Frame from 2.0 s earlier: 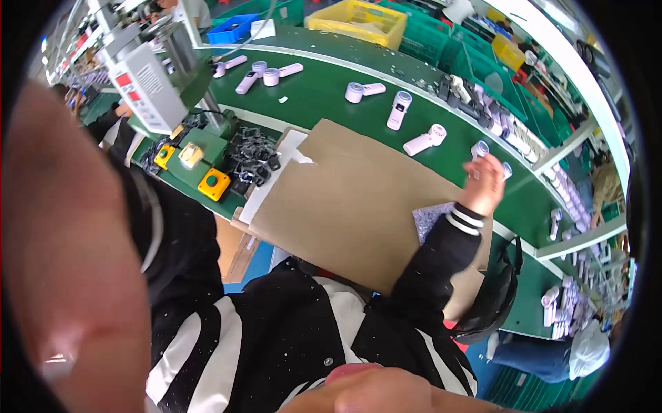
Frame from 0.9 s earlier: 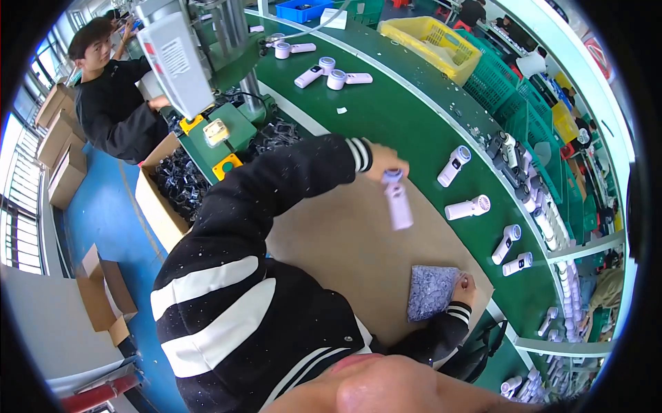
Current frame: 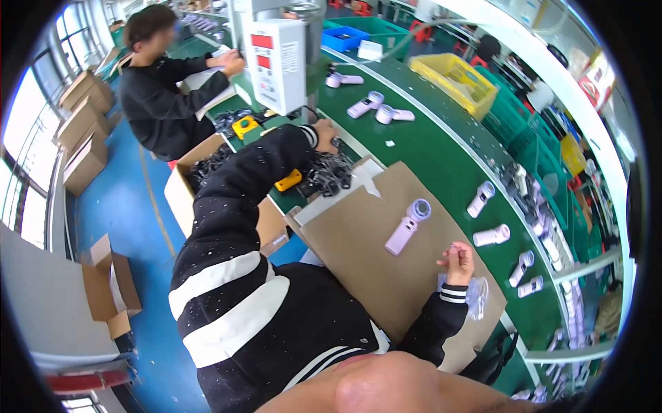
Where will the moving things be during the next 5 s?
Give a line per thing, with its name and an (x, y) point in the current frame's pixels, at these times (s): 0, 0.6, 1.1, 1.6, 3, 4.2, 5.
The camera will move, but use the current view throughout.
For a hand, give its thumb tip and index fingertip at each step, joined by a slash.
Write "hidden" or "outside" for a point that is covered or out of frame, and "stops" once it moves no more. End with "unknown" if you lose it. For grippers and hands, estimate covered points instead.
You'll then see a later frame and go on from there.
lilac handheld fan: (408, 227) (408, 227) (408, 227) (408, 227) (410, 224) (436, 204) (492, 212)
lilac handheld fan: (394, 115) (394, 115) (394, 115) (394, 115) (394, 115) (394, 115) (438, 153)
small black display cover: hidden (398, 177) (427, 213) (422, 216) (405, 232) (436, 206) (493, 212)
left hand: (333, 151)/(329, 139) (396, 187)/(397, 177) (418, 211)/(421, 204) (414, 208)/(419, 199) (411, 222)/(417, 210) (410, 207)/(412, 192) (421, 221)/(423, 199)
right hand: (453, 249)/(456, 243) (410, 232)/(409, 227) (413, 228)/(413, 224) (425, 223)/(430, 221) (418, 224)/(421, 218) (423, 216)/(414, 221) (430, 159)/(446, 143)

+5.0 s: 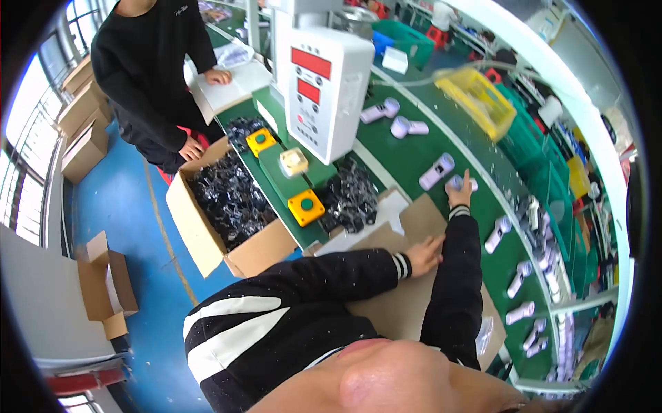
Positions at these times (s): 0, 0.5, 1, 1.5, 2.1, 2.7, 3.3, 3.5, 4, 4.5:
lilac handheld fan: (461, 185) (469, 202) (437, 260) (424, 267) stops
left hand: (439, 257)/(443, 235) (436, 246)/(441, 221) (431, 268)/(436, 251) (400, 207)/(399, 197) (355, 170)/(355, 166) (428, 262)/(438, 261) (429, 265)/(438, 261) (428, 263)/(438, 258) (426, 251)/(434, 244) (427, 252)/(435, 243)
right hand: (449, 186)/(467, 170) (465, 197)/(474, 192) (498, 286)/(498, 278) (480, 322)/(480, 316) (477, 319)/(478, 315) (483, 319)/(484, 318) (454, 280)/(458, 278) (444, 272)/(447, 269) (444, 278)/(448, 272) (427, 277)/(430, 275)

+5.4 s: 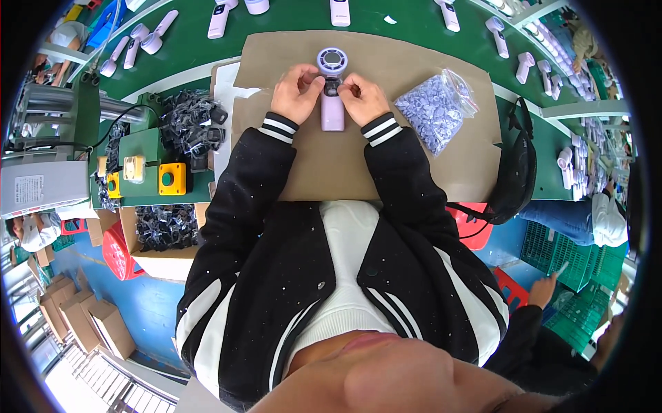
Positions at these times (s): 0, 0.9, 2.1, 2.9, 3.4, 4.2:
lilac handheld fan: (332, 89) (339, 67) (300, 60) (346, 36) stops
lilac handheld fan: (257, 5) (257, 5) (257, 5) outside (313, 1) (333, 70)
small black display cover: (331, 87) (343, 73) (304, 61) (388, 21) stops
left hand: (319, 84)/(317, 75) (317, 83)/(314, 66) (305, 68)/(301, 57) (339, 75)/(331, 58) (330, 70)/(317, 48) (349, 77)/(338, 62)
right hand: (345, 91)/(345, 91) (334, 85)/(334, 68) (319, 91)/(316, 94) outside outside (476, 62)/(478, 62)

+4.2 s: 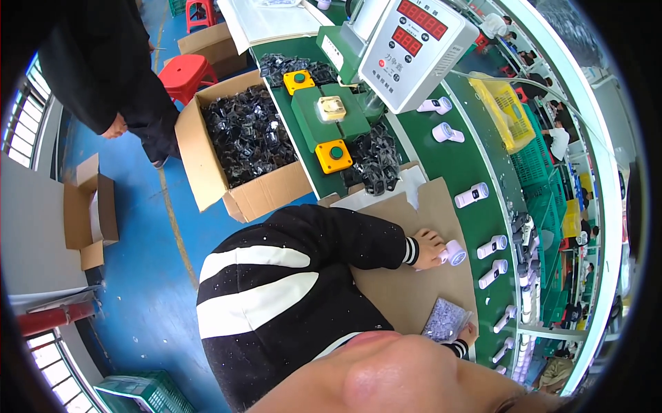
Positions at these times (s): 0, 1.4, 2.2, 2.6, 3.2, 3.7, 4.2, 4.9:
small black display cover: hidden hidden hidden hidden (413, 199) (409, 223) (445, 212) (437, 203)
left hand: (437, 261)/(443, 248) (395, 171)/(397, 172) (400, 184)/(408, 179) (397, 182)/(404, 179) (414, 205)/(416, 202) (410, 231)/(414, 232) (438, 218)/(444, 219) (432, 208)/(439, 207)
right hand: (479, 324)/(479, 325) (507, 326)/(506, 321) (463, 270)/(463, 264) (449, 265)/(448, 262) (438, 262)/(439, 262) (437, 236)/(439, 233) (423, 231)/(430, 224) (430, 224)/(432, 220)

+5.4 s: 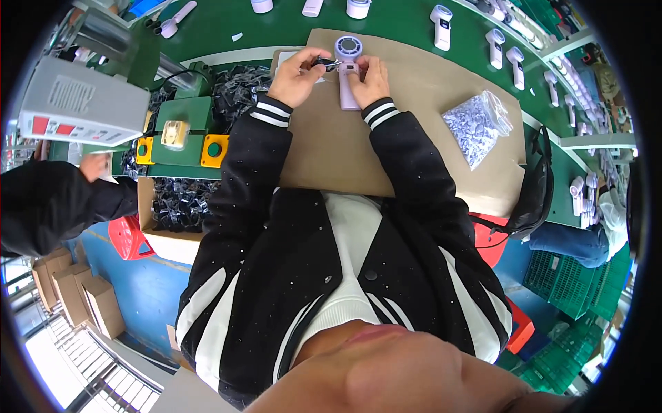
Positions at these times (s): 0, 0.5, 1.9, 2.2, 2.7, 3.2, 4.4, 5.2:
lilac handheld fan: (349, 72) (349, 72) (365, 51) (367, 51) (386, 38) outside outside outside
lilac handheld fan: (358, 7) (358, 7) (358, 7) (358, 7) (358, 7) (358, 7) (380, 98) (370, 99)
small black display cover: (326, 63) (348, 71) (366, 56) (369, 54) hidden hidden outside outside
left hand: (321, 72)/(324, 54) (342, 71)/(350, 59) (361, 66)/(361, 48) (361, 64)/(362, 45) (374, 60)/(374, 45) outside (361, 81)/(388, 84) (264, 74)/(264, 64)
right hand: (353, 75)/(358, 66) (356, 76)/(357, 74) (371, 69)/(373, 52) (372, 68)/(374, 53) (379, 65)/(383, 50) (446, 51)/(452, 34) (486, 114)/(485, 108) (483, 113)/(482, 110)

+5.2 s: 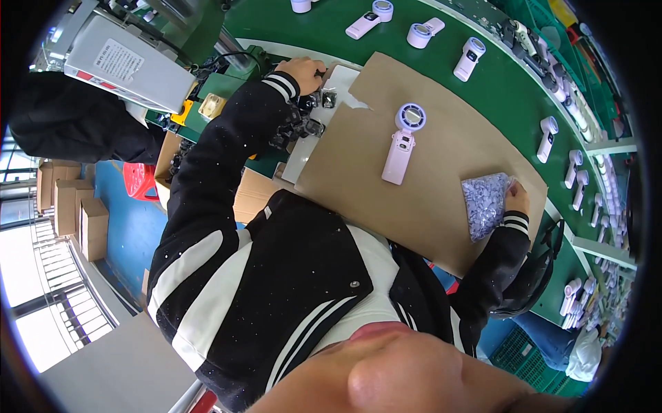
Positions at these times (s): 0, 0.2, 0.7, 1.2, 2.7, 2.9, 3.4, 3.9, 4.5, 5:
lilac handheld fan: (402, 144) (402, 144) (402, 144) (402, 144) (402, 144) (398, 139) (408, 127) (436, 102) (344, 3) (350, 10)
lilac handheld fan: (425, 32) (425, 32) (425, 32) (425, 32) (425, 32) (425, 32) (425, 32) (425, 32) (425, 32) (510, 72)
small black display cover: (328, 99) (333, 94) (352, 95) (374, 133) (397, 138) (396, 139) (401, 135) hidden hidden (352, 9)
left hand: (316, 81)/(320, 71) (331, 95)/(337, 86) (354, 99)/(355, 84) (371, 142)/(379, 128) (394, 133)/(397, 125) (389, 131)/(386, 125) (397, 137)/(397, 125) (418, 112)/(417, 103) outside (473, 91)/(475, 73)
right hand: (509, 189)/(510, 185) (513, 192)/(514, 190) (495, 153)/(499, 146) (411, 141)/(406, 134) (406, 143)/(406, 144) (407, 145)/(408, 145) (405, 143)/(411, 127) (416, 117)/(430, 99) (515, 202)/(512, 198) (502, 198)/(502, 198)

